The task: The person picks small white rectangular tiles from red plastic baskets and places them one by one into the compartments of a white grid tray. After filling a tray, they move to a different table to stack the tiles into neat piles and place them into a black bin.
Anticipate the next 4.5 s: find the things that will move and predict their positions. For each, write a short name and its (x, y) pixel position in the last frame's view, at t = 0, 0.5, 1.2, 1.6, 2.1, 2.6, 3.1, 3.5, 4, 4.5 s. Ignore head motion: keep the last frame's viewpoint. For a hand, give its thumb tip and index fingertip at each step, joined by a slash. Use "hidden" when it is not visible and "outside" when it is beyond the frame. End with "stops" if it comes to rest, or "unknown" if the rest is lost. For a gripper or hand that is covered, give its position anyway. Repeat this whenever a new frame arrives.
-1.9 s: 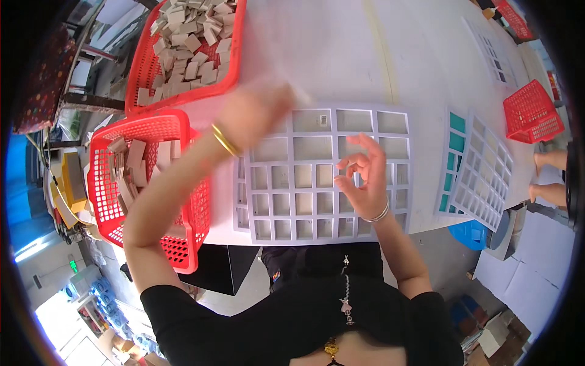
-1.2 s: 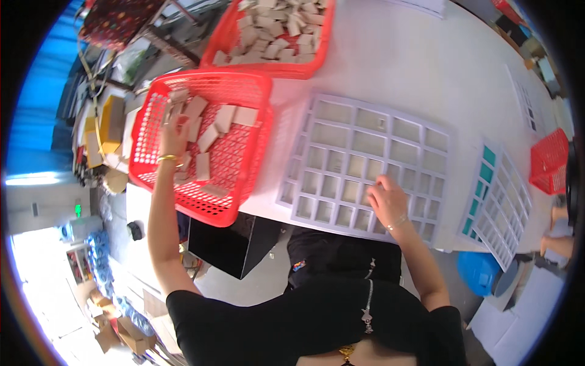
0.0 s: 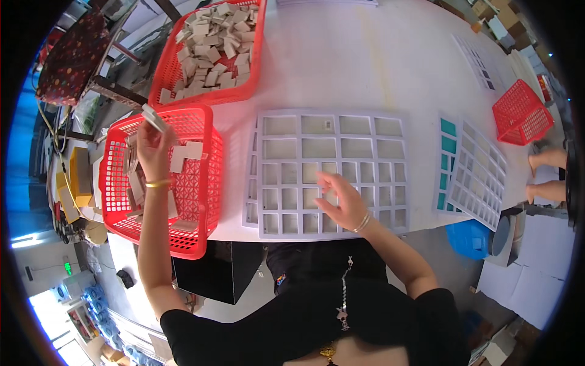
white grid tray: (332, 174) (332, 174) (332, 174) (332, 174) (332, 174) (331, 173) (337, 170) (429, 164) (471, 176) (471, 176)
large white tile: (153, 119) (338, 126) (316, 148) (316, 148) (316, 148) (316, 148) (316, 148) (316, 148) hidden hidden
large white tile: (154, 115) (351, 123) (340, 115) (313, 124) (314, 123) (314, 123) (314, 123) (314, 123) hidden hidden
left hand: (172, 128)/(160, 118) (344, 150)/(333, 116) (311, 155)/(306, 132) (299, 170)/(303, 159) (284, 160)/(286, 143) (265, 204)/(251, 188) (244, 199)/(227, 187) (357, 195)/(348, 175) (314, 190)/(311, 169) (193, 171)/(186, 144)
right hand: (318, 204)/(318, 178) (351, 151)/(355, 134) (346, 135)/(351, 118) (326, 133)/(319, 125) (329, 138)/(327, 119) (400, 198)/(408, 191) (412, 211)/(413, 205) (477, 216)/(478, 212) (521, 193)/(531, 197) (466, 133)/(476, 112)

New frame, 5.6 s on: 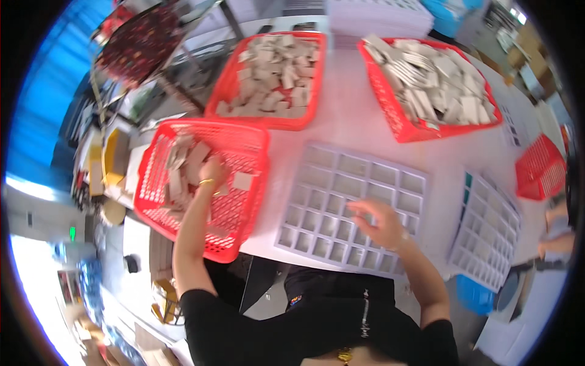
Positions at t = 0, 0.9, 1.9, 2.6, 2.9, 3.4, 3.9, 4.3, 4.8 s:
large white tile: (219, 177) (343, 203) (354, 166) (357, 169) stops
large white tile: (242, 180) (353, 217) (396, 205) (351, 189) stops
left hand: (226, 167)/(220, 161) (337, 208)/(344, 203) (342, 156)/(344, 153) (347, 171)/(359, 169) (347, 173)/(361, 175) (259, 107)/(272, 89) (267, 121)/(280, 108) (283, 127)/(286, 117) (296, 87)/(294, 85)
right hand: (357, 220)/(352, 205) (358, 206)/(349, 195) (402, 205)/(403, 197) (359, 189)/(360, 182) (354, 203)/(353, 195) (356, 207)/(353, 200) (356, 212)/(354, 202) (356, 209)/(355, 201) (357, 198)/(357, 187)

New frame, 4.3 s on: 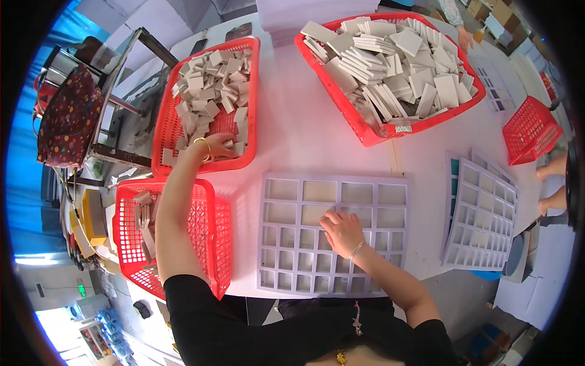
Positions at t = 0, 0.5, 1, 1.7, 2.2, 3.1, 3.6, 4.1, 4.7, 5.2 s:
white grid tray: (333, 236) (333, 236) (333, 236) (333, 236) (333, 236) (333, 236) (333, 236) (333, 236) (334, 237) (406, 225)
small white tile: hidden (223, 114) (325, 227) (305, 241) stops
small white tile: hidden hidden (291, 183) (283, 230) (330, 241) (325, 242) stops
small white tile: hidden hidden hidden (285, 246) (291, 252) (323, 264) (326, 261) stops
small white tile: hidden hidden hidden (264, 237) (272, 244) (291, 263) (299, 258) (309, 261) stops
left hand: (234, 157)/(235, 143) (228, 119)/(227, 115) (300, 197)/(297, 186) (276, 233)/(273, 230) (283, 241)/(281, 239) (292, 263)/(304, 262) (293, 261)/(291, 251) (304, 261)/(308, 256) (268, 263)/(253, 252) (333, 275)/(324, 257)
right hand: (329, 232)/(325, 224) (327, 222)/(323, 212) (334, 220)/(335, 214) (312, 234)/(308, 227) (335, 236)/(335, 231) (321, 268)/(319, 259) (330, 261)/(330, 257) (331, 266)/(331, 263) (400, 253)/(415, 239) (470, 246)/(473, 239)

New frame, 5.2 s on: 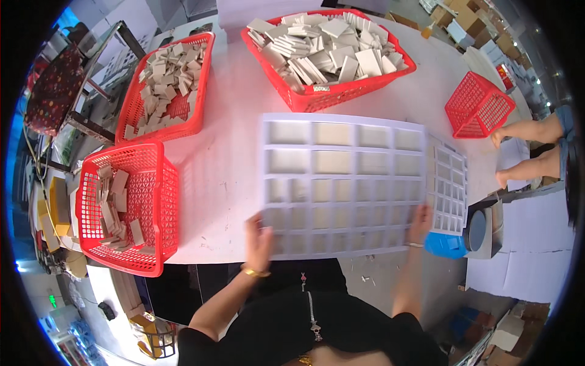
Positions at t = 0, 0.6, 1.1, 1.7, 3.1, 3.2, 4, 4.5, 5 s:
white grid tray: (344, 186) (427, 181) stops
left hand: (271, 229)/(263, 213) (278, 218)/(259, 200) (224, 230)/(213, 219) (226, 237)/(215, 226) (215, 236)/(212, 228) (213, 237)/(209, 229) (212, 236)/(206, 227) (211, 240)/(206, 230) (199, 285)/(198, 276)
right hand: (417, 206)/(421, 202) (413, 188)/(426, 172) (305, 229)/(302, 208) (308, 233)/(302, 212) (334, 245)/(335, 235) (351, 262)/(356, 251) (326, 314)/(334, 306) (334, 316)/(339, 311) (337, 288)/(341, 283)

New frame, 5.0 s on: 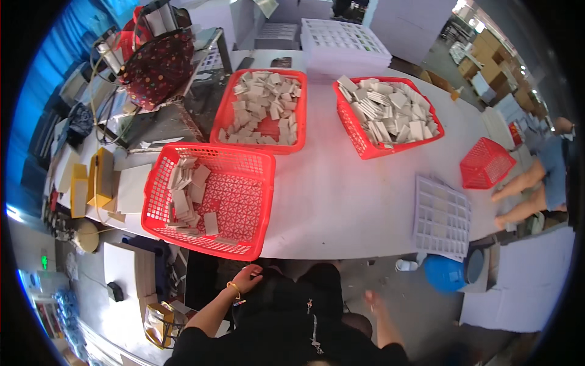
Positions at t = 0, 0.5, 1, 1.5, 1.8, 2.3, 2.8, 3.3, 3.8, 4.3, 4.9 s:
stack of scored white sheets: (134, 189) (134, 189) (134, 189) (134, 189) (134, 189) (134, 189) (149, 189) (155, 195) (151, 218) (152, 218) (144, 221)
left hand: (260, 277)/(258, 270) (245, 310)/(243, 309) (293, 335)/(293, 334) (243, 322)/(243, 322) (244, 319)/(243, 319) (182, 291)/(183, 291) (157, 219)/(153, 216) (158, 224)/(154, 222) (155, 249)/(153, 249) (129, 243)/(124, 237) (137, 242)/(129, 232)
right hand: (362, 297)/(365, 294) (275, 204)/(270, 192) (276, 232)/(267, 227) (319, 227)/(314, 223) (318, 229)/(313, 227) (214, 222)/(206, 217) (162, 163)/(167, 153) (163, 177)/(170, 163) (161, 205)/(166, 189) stops

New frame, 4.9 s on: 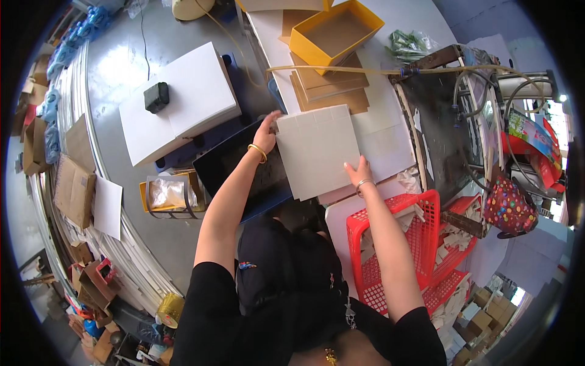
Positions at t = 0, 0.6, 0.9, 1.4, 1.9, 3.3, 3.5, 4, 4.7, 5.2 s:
white cardboard edge scraps: hidden hidden hidden (296, 182) (296, 182) (270, 166) (243, 193) hidden hidden hidden
white cardboard edge scraps: hidden hidden hidden hidden hidden (289, 144) (289, 144) (287, 135) (269, 148) hidden
left hand: (271, 135)/(276, 113) (283, 162)/(292, 161) (286, 168)/(292, 167) (290, 168)/(296, 172) (295, 167)/(297, 173) (275, 168)/(274, 172) (262, 159)/(248, 156) (285, 132)/(289, 138) (269, 146)/(269, 151) (278, 116)/(283, 119)
right hand: (345, 164)/(362, 155) (344, 164)/(365, 155) (329, 155)/(343, 131) (301, 169)/(304, 142) (301, 165)/(305, 142) unknown

